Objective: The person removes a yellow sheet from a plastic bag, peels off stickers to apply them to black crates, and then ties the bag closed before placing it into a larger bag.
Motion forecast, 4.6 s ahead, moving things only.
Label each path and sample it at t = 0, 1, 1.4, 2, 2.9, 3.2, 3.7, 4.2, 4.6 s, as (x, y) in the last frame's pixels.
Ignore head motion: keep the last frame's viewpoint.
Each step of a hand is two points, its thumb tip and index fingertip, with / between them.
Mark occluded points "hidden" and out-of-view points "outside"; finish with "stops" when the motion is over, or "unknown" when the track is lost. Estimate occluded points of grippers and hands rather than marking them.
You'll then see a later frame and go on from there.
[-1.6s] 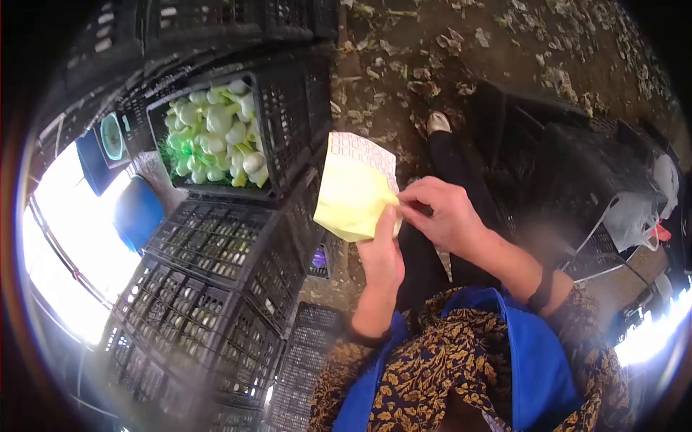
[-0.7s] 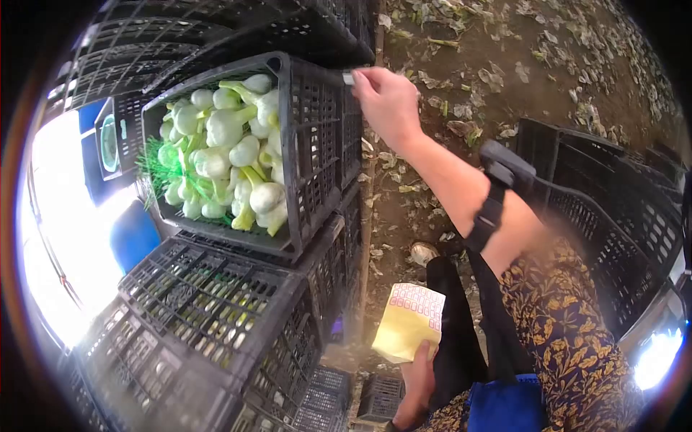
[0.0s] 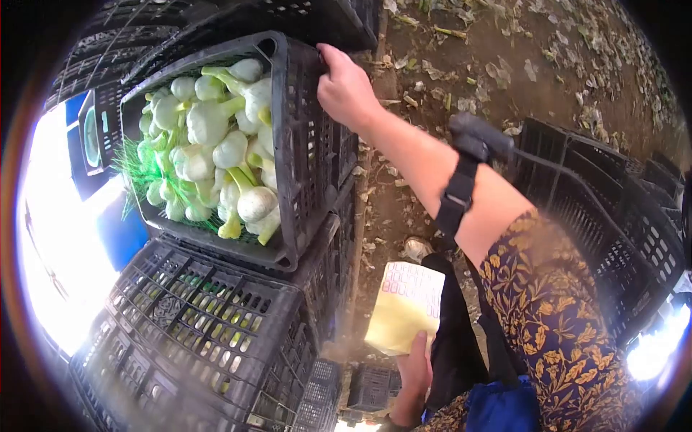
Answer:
yellow sticker sheet: (405, 308) (397, 310) (401, 279) (415, 283) (421, 280) (419, 280) (407, 295) (388, 389) outside
small red and white sticker: hidden hidden (448, 235) (362, 69) (353, 64) hidden hidden hidden hidden
left hand: (421, 333)/(410, 322) (423, 321)/(417, 303) (418, 299)/(406, 287) (427, 298)/(420, 292) (435, 297)/(427, 292) (432, 295)/(426, 291) (430, 316)/(422, 305) (410, 401)/(403, 383) outside
right hand: (327, 73)/(323, 46) (444, 307)/(439, 301) (456, 225)/(451, 234) (366, 67)/(365, 69) (354, 63)/(356, 66) (352, 68)/(349, 68) (401, 146)/(394, 139) (424, 401)/(429, 394) outside

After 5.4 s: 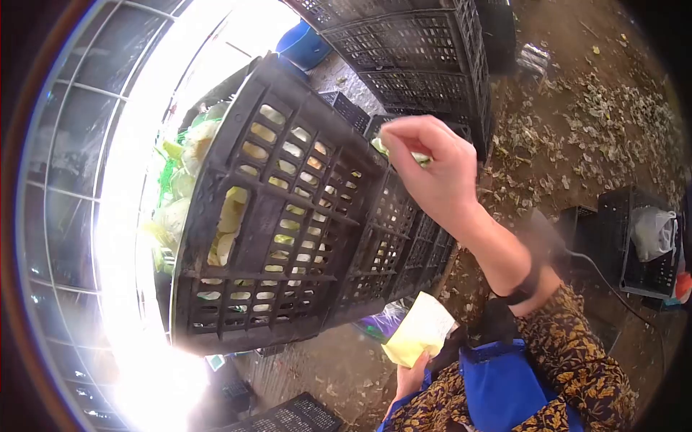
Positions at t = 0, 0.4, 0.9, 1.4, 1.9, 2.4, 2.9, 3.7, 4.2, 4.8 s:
yellow sticker sheet: (419, 330) (389, 353) (380, 355) (389, 336) (411, 336) (441, 349) (435, 352) (426, 350) stops
small red and white sticker: (379, 136) (346, 124) stops
small red and white sticker: hidden hidden hidden hidden hidden hidden hidden (433, 325) (421, 181) (407, 183)
left hand: (425, 351)/(422, 344) (398, 368)/(396, 359) (391, 367)/(384, 352) (397, 353)/(395, 337) (411, 359)/(414, 343) (412, 347)/(412, 330) (424, 351)/(424, 348) (407, 349)/(407, 344) (405, 359)/(406, 354) (399, 351)/(400, 349)
right hand: (392, 138)/(391, 130) (349, 139)/(352, 127) (362, 212)/(362, 193) (433, 345)/(438, 350) (448, 344)/(442, 342) (464, 343)/(456, 335) (431, 359)/(430, 351) (439, 322)/(437, 328) (427, 190)/(427, 185) (418, 245)/(421, 224)

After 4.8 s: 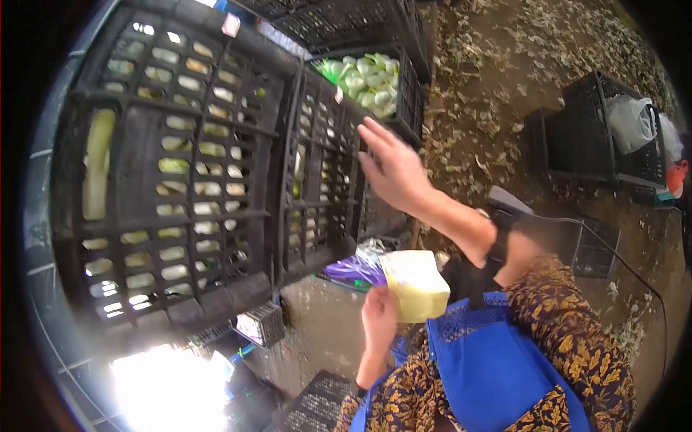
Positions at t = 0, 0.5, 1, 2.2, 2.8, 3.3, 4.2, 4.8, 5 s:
yellow sticker sheet: (414, 285) (407, 268) (426, 299) (422, 278) (415, 280) (413, 270) (416, 269) (442, 253) (442, 258)
small red and white sticker: hidden hidden hidden (377, 98) hidden hidden (383, 123) stops
small red and white sticker: hidden hidden hidden hidden hidden hidden (429, 232) (415, 138) (406, 141)
left hand: (388, 294)/(389, 292) (398, 281)/(398, 270) (418, 284)/(415, 277) (409, 292)/(411, 290) (403, 297)/(404, 292) (401, 274)/(400, 267) (404, 266)/(406, 263) (429, 255)/(430, 255) (430, 260)/(432, 260)
right hand: (367, 155)/(364, 130) (420, 274)/(415, 260) (427, 278)/(425, 272) (381, 97)/(381, 95) (383, 132)/(383, 121) (410, 233)/(409, 227) (435, 225)/(433, 232) (416, 136)/(417, 139) (408, 141)/(408, 144)

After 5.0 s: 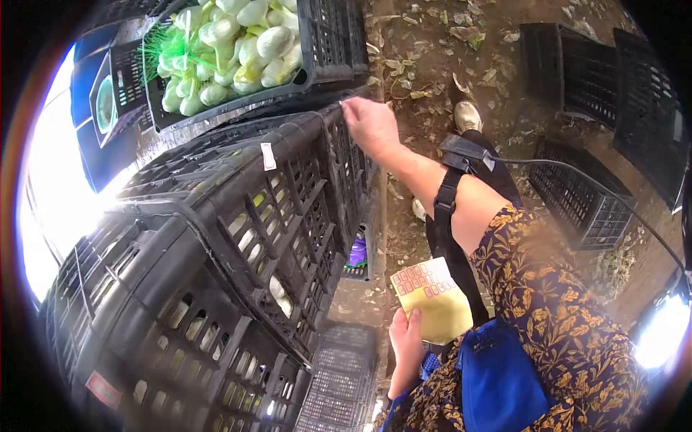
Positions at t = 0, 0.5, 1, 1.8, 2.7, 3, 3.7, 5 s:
yellow sticker sheet: (431, 299) (425, 295) (426, 262) (419, 233) (437, 244) (437, 241) (503, 317) hidden
small red and white sticker: hidden hidden hidden (434, 188) (362, 88) hidden hidden hidden
left hand: (415, 307)/(418, 301) (407, 306)/(409, 300) (416, 267)/(412, 255) (412, 245)/(405, 241) (432, 254)/(430, 253) (432, 250)/(430, 250) (481, 336)/(481, 312) unknown
right hand: (346, 105)/(348, 106) (349, 127)/(343, 99) (440, 259)/(439, 247) (440, 182)/(439, 188) (366, 98)/(361, 88) (368, 102)/(363, 85) (526, 331)/(517, 318) unknown

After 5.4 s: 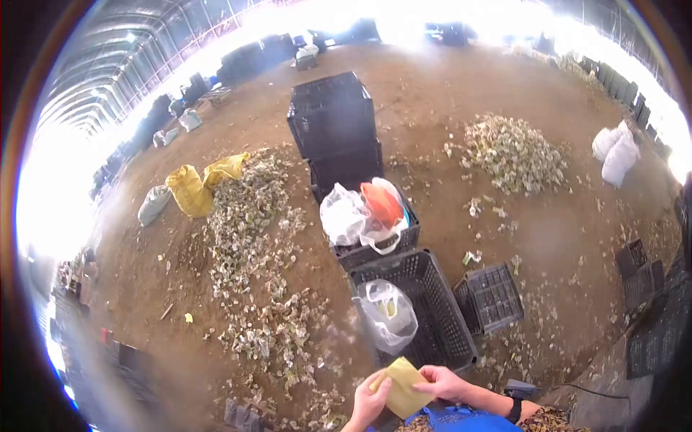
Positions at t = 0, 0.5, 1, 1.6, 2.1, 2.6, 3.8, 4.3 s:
yellow sticker sheet: (403, 388) (402, 367) (389, 303) (383, 310) (381, 325) (383, 307) (378, 304) (291, 280)
small translucent plastic bag: (386, 315) (386, 315) (391, 318) (387, 317) (392, 319) (391, 314) (393, 320) (316, 299)
left hand: (390, 381)/(387, 369) (396, 352)/(397, 344) (372, 295)/(371, 294) (384, 278)/(386, 283) (388, 314)/(392, 308) (381, 291)/(379, 294) (364, 270)/(356, 280) (278, 280)/(285, 270)
right hand: (413, 389)/(412, 383) (415, 373)/(412, 358) (398, 319)/(398, 308) (387, 317)/(388, 321) (387, 331)/(389, 330) (385, 312)/(386, 311) (427, 321)/(430, 321) (297, 293)/(301, 283)

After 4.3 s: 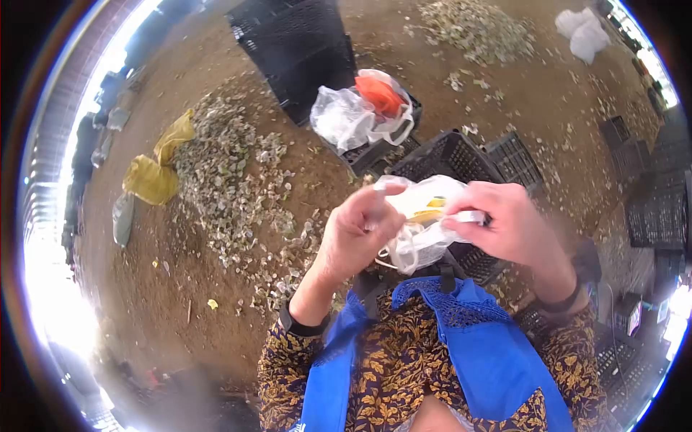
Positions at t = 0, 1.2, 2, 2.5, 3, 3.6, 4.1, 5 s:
small translucent plastic bag: (419, 219) (226, 293) (214, 293) (218, 280) (232, 284) (269, 187) (304, 111) (328, 110)
left hand: (400, 218)/(400, 199) (218, 288)/(224, 281) (208, 293)/(200, 295) (192, 296)/(201, 301) (236, 285)/(235, 276) (269, 195)/(265, 187) (300, 116)/(300, 105) (320, 114)/(320, 115)
right hand: (457, 223)/(454, 209) (219, 287)/(214, 281) (210, 281)/(203, 277) (242, 250)/(241, 249) (218, 273)/(214, 263) (276, 184)/(277, 180) (309, 116)/(305, 113) (317, 117)/(336, 108)

